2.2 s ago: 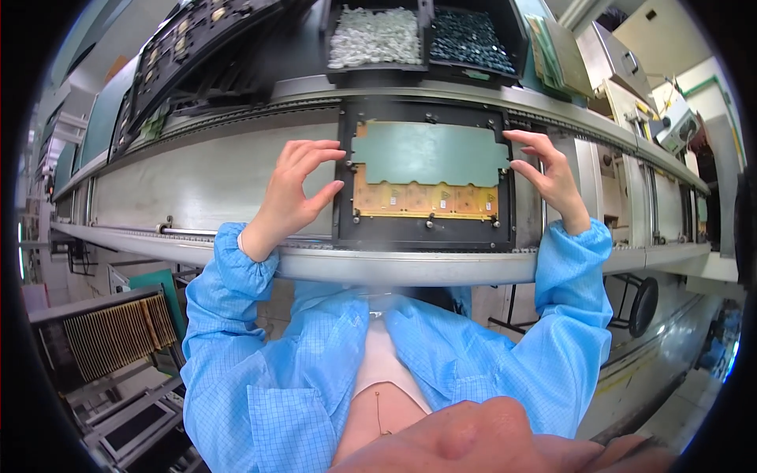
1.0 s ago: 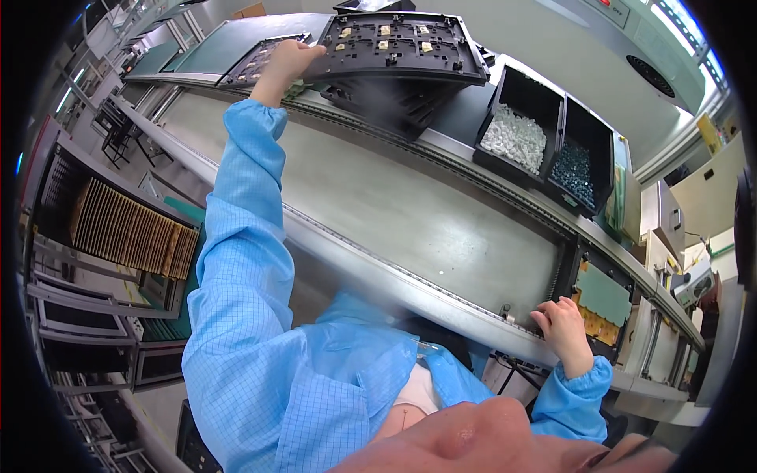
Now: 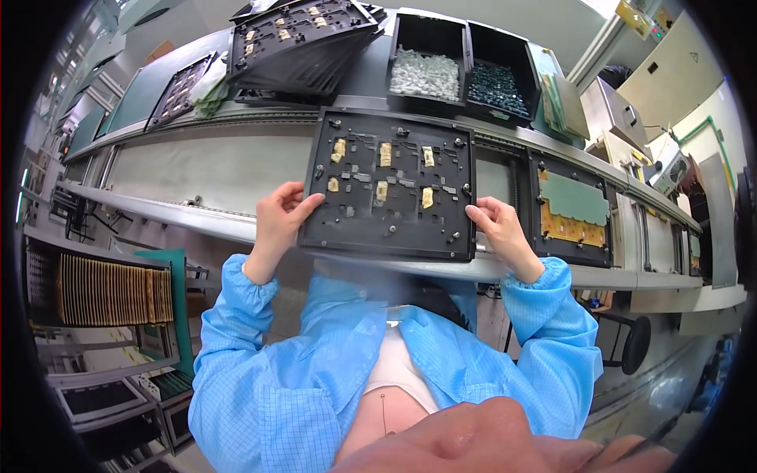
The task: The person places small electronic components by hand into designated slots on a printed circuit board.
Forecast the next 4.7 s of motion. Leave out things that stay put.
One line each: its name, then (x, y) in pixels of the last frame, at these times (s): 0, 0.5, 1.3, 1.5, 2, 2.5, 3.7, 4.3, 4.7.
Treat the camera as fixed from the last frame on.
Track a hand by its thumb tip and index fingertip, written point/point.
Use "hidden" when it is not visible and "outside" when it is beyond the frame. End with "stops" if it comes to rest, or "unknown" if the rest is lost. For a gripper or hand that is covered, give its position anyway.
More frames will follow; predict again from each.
black carrier tray with clamps: (389, 183) (400, 187) (424, 200) stops
yellow printed circuit board panel: hidden hidden (81, 307) (83, 310) (262, 264) (425, 164) (411, 187) (408, 191) (417, 184)
left hand: (318, 195)/(313, 186) (339, 196)/(330, 191) (89, 298)/(76, 309) (93, 321)/(87, 317) (270, 315)/(278, 308) (348, 229)/(354, 221) (370, 202)/(375, 182) (360, 192)/(366, 178) (369, 222)/(359, 204)
right hand: (470, 207)/(467, 205) (473, 207)/(472, 208) (501, 220)/(498, 208) (469, 240)/(466, 229) (351, 241)/(341, 225) (469, 142)/(457, 125) (467, 203)/(465, 185) (476, 214)/(477, 197) (474, 253)/(481, 239)

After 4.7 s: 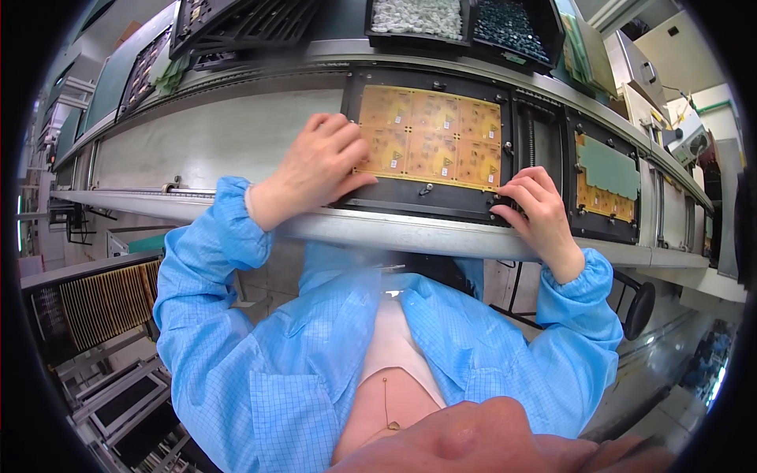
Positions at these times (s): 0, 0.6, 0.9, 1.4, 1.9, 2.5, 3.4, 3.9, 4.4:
left hand: (371, 180)/(356, 160) (414, 195)/(411, 182) (414, 184)/(417, 178) (413, 178)/(417, 171) (355, 139)/(366, 115) (362, 136)/(351, 130) (369, 81)/(369, 78) (387, 86)/(374, 81) (416, 27)/(411, 28)
right hand: (499, 208)/(506, 192) (494, 188)/(503, 191) (490, 191)/(498, 187) (497, 181)/(501, 184) (528, 115)/(531, 106) (511, 106)/(518, 106) (460, 90)/(466, 90) (465, 89)/(470, 87) (492, 96)/(502, 94)

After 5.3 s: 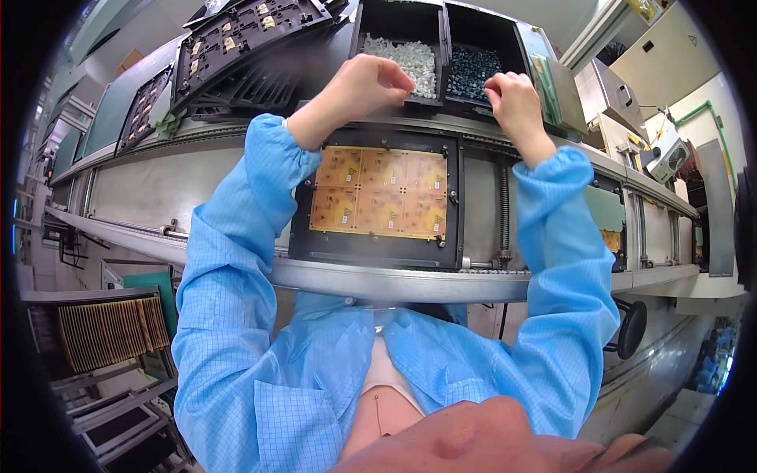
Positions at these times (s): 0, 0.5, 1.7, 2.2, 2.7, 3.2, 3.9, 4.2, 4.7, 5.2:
small white connector: (413, 90) (455, 145) (455, 157) stops
small dark capacitor: hidden hidden (488, 159) (477, 173) (457, 164) (439, 167) (438, 171) (442, 170) (463, 164) (463, 164)
small white connector: hidden hidden hidden hidden (412, 122) (389, 156) (386, 162) (390, 159) (396, 154) (404, 167)
left hand: (400, 90)/(403, 87) (440, 143)/(445, 139) (403, 54)/(405, 45) (407, 64)/(407, 61) (421, 120)/(418, 112) (412, 154)/(409, 149) (416, 155)/(414, 148) unknown
right hand: (489, 91)/(491, 88) (484, 87)/(482, 85) (488, 164)/(478, 156) (488, 179)/(476, 167) (480, 174)/(476, 168) (482, 168)/(479, 162) (488, 165)/(486, 156) (487, 164)/(490, 155) (497, 102)/(499, 96) (481, 76)/(481, 71)

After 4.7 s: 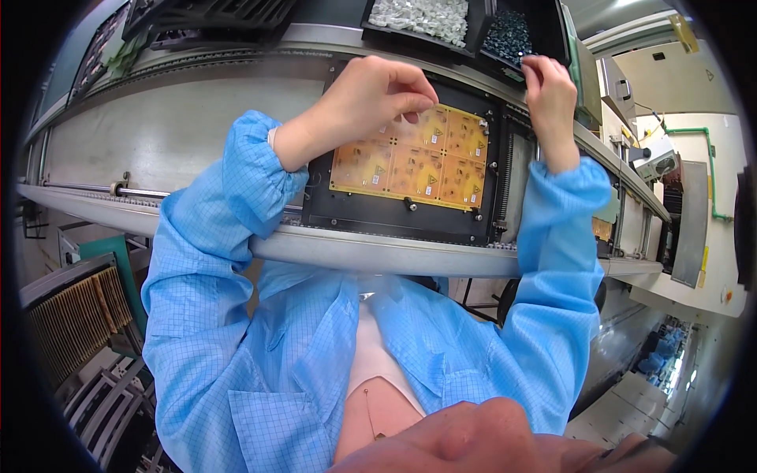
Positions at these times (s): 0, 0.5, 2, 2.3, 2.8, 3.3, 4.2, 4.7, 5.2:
small white connector: (435, 105) (435, 124) (488, 144) (496, 153) (508, 169) stops
small dark capacitor: hidden hidden (497, 107) (510, 126) (505, 170) (493, 169) (503, 168) (496, 170) (499, 175)
left hand: (427, 103)/(430, 102) (424, 128)/(431, 123) (449, 134)/(452, 126) (442, 139)/(446, 133) (405, 8)/(400, 7) (421, 1)/outside (434, 17)/(438, 13) (414, 49)/(408, 51) (403, 87)/(415, 87)
right hand: (522, 66)/(525, 61) (505, 36)/(505, 30) (497, 114)/(494, 106) (512, 133)/(509, 127) (510, 172)/(504, 160) (496, 174)/(495, 167) (508, 166)/(512, 166) (498, 164)/(510, 170) (517, 69)/(520, 62)

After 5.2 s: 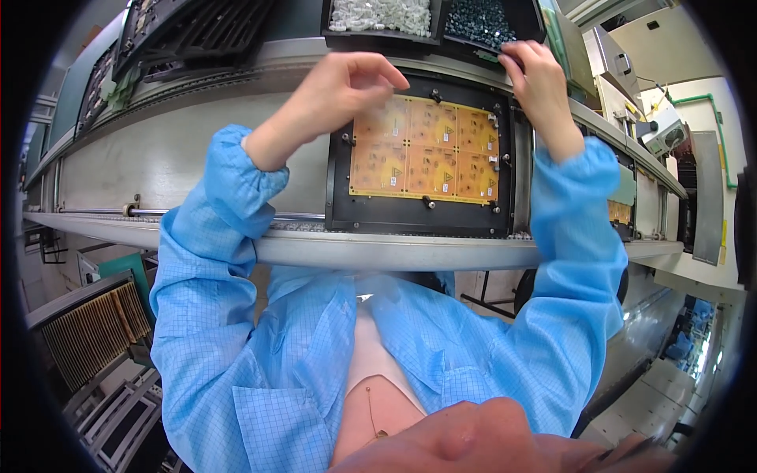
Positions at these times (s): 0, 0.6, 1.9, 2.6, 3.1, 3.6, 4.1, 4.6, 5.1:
small white connector: (397, 89) (431, 98) (459, 106) (468, 122) stops
small dark capacitor: hidden hidden (499, 94) (476, 127) (478, 128) (475, 131) (464, 132) stops
small white connector: hidden hidden hidden hidden hidden (427, 19) (461, 110) (474, 151) (466, 148)
small dark capacitor: hidden hidden hidden hidden hidden hidden hidden (479, 56) (486, 105)
left hand: (388, 92)/(400, 91) (418, 105)/(419, 96) (442, 98)/(440, 93) (397, 18)/(398, 13) (427, 11)/(427, 9) (430, 4)/outside (441, 97)/(447, 92) (458, 141)/(459, 137) (451, 136)/(448, 132)
right hand: (505, 60)/(508, 53) (498, 32)/(498, 30) (498, 97)/(493, 91) (484, 127)/(476, 121) (485, 129)/(485, 123) (484, 127)/(482, 119) (501, 45)/(500, 41) (490, 62)/(489, 55) (498, 113)/(496, 103)

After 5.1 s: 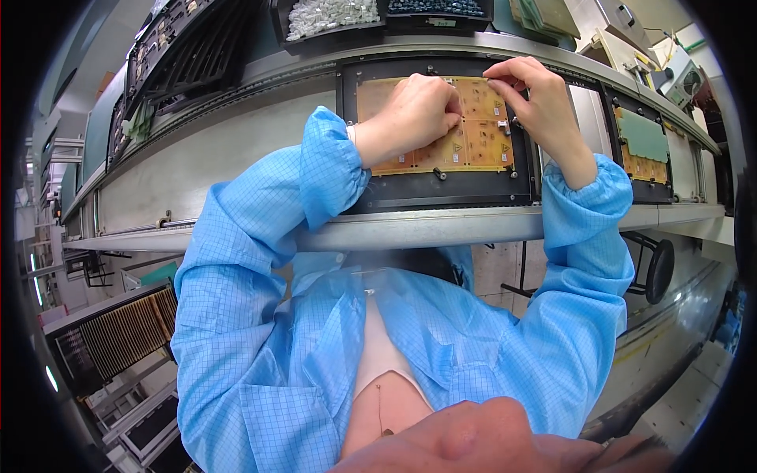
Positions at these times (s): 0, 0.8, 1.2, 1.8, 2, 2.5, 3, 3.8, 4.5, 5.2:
small dark capacitor: (486, 78) (498, 117) (490, 124) (478, 141) (477, 143) (480, 145) (416, 149) (416, 149) (416, 149) hidden
small white connector: hidden hidden hidden hidden hidden hidden hidden (374, 89) (375, 129) (369, 96)
small dark capacitor: hidden hidden hidden hidden hidden hidden hidden hidden (439, 46) (387, 142)
left hand: (456, 116)/(453, 114) (373, 12)/(368, 11) (367, 18)/(360, 13) (374, 26)/(375, 24) (379, 30)/(383, 26) (388, 26)/(386, 27) (379, 27)/(380, 25) (368, 92)/(369, 85) (364, 130)/(370, 123) (362, 96)/(365, 90)
right hand: (496, 82)/(492, 71) (508, 120)/(504, 117) (508, 125)/(498, 122) (499, 146)/(494, 138) (500, 146)/(494, 138) (501, 148)/(498, 140) (548, 130)/(548, 116) (465, 25)/(462, 18) (443, 45)/(443, 43) (396, 142)/(392, 131)

